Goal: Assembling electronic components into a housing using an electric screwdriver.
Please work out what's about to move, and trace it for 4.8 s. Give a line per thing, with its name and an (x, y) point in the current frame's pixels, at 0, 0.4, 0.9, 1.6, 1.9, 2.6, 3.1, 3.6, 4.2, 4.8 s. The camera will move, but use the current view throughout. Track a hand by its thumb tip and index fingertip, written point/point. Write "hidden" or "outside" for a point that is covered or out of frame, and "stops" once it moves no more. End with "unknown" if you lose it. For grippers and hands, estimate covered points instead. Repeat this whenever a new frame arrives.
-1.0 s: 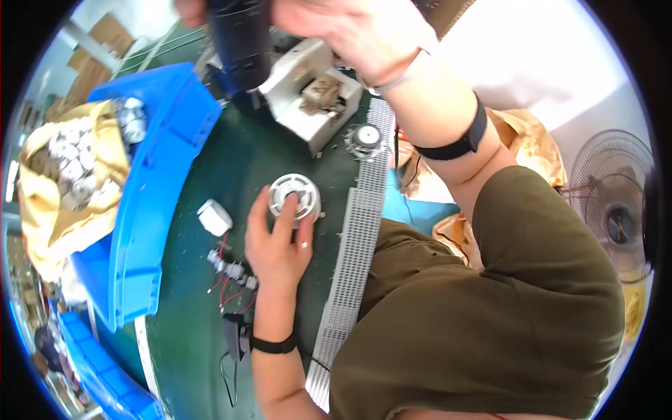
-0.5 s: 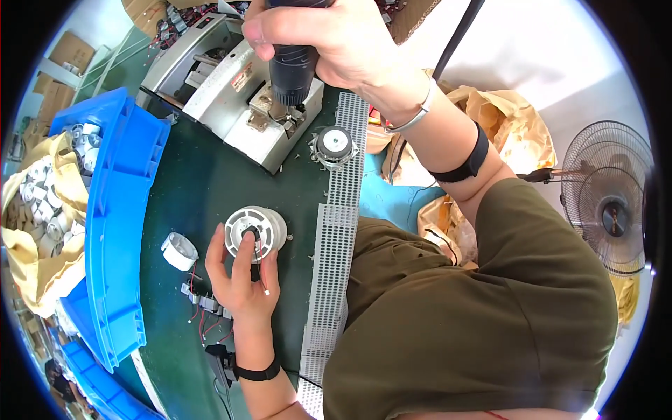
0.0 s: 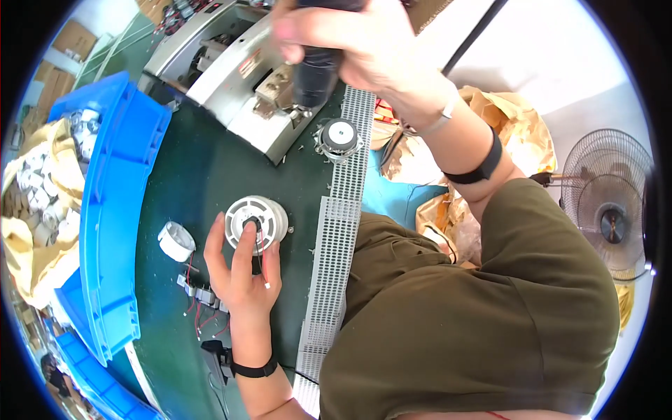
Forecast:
black electric screwdriver: (320, 55) (233, 135) (226, 152) (198, 142) (328, 21) (175, 144) (83, 176) (33, 207) stops
round white plastic housing with motor: (253, 224) (257, 221) (258, 220) (255, 219) (184, 307) (162, 389) stops
round white plastic housing: (176, 241) (176, 241) (176, 241) (176, 241) (176, 241) (173, 244) (130, 320) (117, 351) (255, 224) (251, 229)
small motor with red wires: (186, 281) (186, 281) (186, 281) (186, 281) (187, 281) (189, 280) (190, 279) (123, 256) (255, 200) (255, 220)
left hand: (272, 240)/(250, 222) (281, 230)/(258, 217) (283, 229)/(260, 216) (281, 229)/(257, 218) (219, 293)/(177, 295) (195, 246)/(158, 215) (140, 303)/(117, 305) (117, 347)/(101, 340) (275, 233)/(231, 200) (281, 227)/(229, 200)
right hand: (277, 39)/outside (111, 228)/(100, 166) (128, 216)/(133, 195) (154, 234)/(116, 165) unknown

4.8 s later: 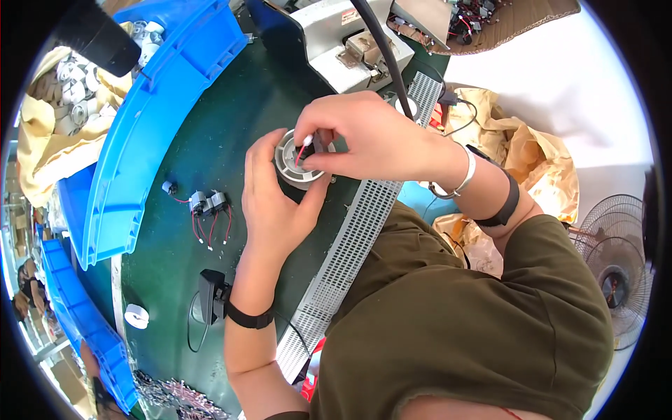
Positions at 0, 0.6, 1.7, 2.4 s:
black electric screwdriver: (97, 37) (62, 78) (409, 24) (410, 26)
left hand: (323, 173)/(283, 130) (317, 188)/(275, 157) (310, 184)/(293, 160) (310, 183)/(294, 160)

